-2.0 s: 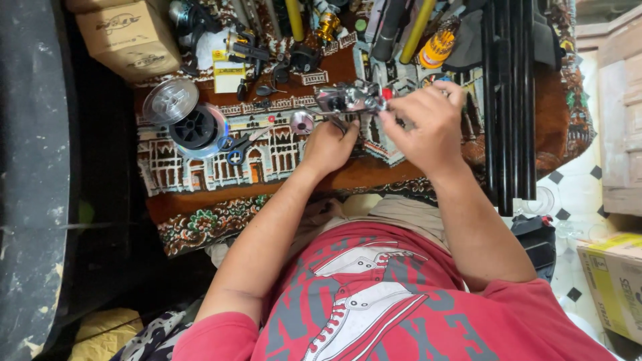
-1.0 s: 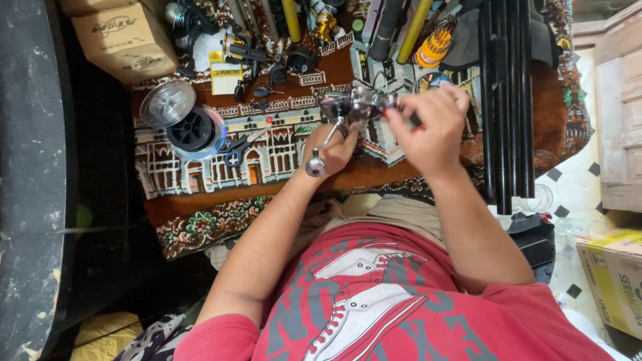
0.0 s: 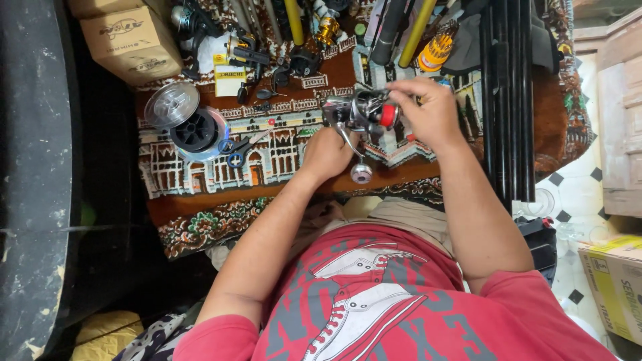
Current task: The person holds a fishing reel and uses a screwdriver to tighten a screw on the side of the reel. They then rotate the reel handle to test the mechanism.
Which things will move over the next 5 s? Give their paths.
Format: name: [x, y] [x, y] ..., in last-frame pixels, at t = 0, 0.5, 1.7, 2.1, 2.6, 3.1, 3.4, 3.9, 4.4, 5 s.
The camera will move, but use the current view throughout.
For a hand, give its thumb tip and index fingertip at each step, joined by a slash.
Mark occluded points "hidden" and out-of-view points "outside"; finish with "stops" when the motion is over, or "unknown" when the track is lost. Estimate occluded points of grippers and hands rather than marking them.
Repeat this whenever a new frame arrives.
silver spinning reel with red spool: [360, 111] [353, 104] [354, 100] [349, 100] [350, 99] [353, 104] [347, 99] stops
right hand: [390, 97]/[388, 91] [378, 119]/[381, 119] [393, 97]/[386, 78] [368, 131]/[375, 126] [375, 113]/[377, 113] [387, 88]/[388, 77] [372, 117]/[375, 112] [385, 96]/[385, 92] [372, 133]/[376, 127] [365, 129]/[375, 128]

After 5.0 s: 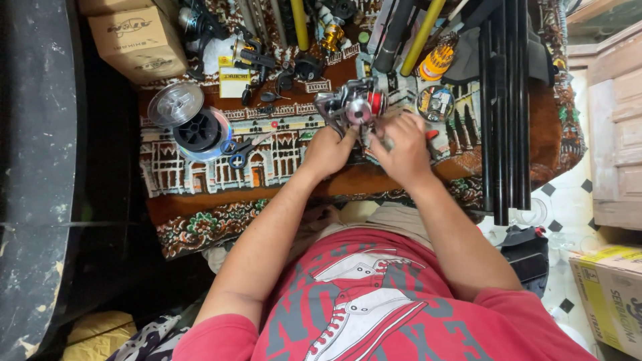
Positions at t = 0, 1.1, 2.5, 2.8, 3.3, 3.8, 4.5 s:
silver spinning reel with red spool: [352, 102] [355, 115] [353, 99] [355, 107] [357, 115] [362, 118] [356, 110]
left hand: [355, 129]/[347, 152] [361, 133]/[350, 155] [365, 122]/[356, 136] [359, 130]/[353, 149] [357, 133]/[349, 151] [358, 140]/[344, 157] [355, 135]/[347, 151]
right hand: [367, 133]/[376, 133] [391, 106]/[395, 111] [368, 131]/[380, 132] [375, 139]/[381, 133] [383, 117]/[383, 115] [393, 102]/[403, 88] [375, 127]/[387, 121]

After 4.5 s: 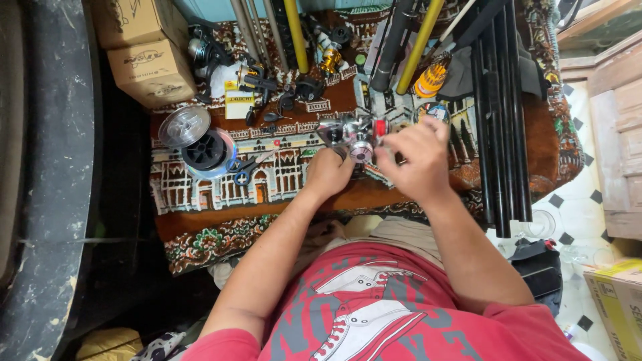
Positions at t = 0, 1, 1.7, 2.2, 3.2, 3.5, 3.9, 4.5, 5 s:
right hand: [370, 147]/[382, 141] [382, 131]/[377, 131] [382, 121]/[383, 114] [376, 154]/[380, 151] [389, 117]/[389, 113] [371, 157]/[378, 153] [381, 119]/[385, 117] [386, 119]/[392, 112] [369, 158]/[379, 158]

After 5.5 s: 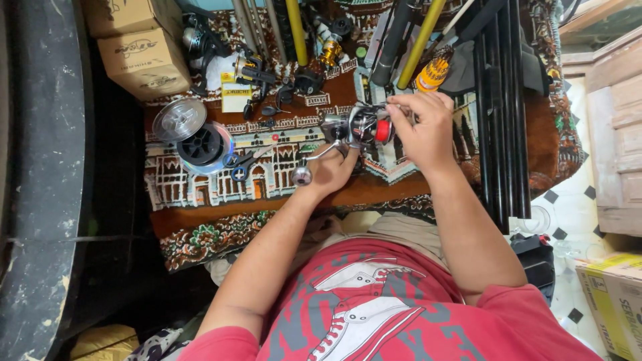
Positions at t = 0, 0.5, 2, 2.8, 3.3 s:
left hand: [361, 144]/[349, 161] [357, 141]/[351, 159] [357, 147]/[343, 170] stops
right hand: [386, 107]/[388, 100] [368, 156]/[375, 153] [389, 115]/[381, 115] [391, 120]/[384, 119] [388, 119]/[394, 113]

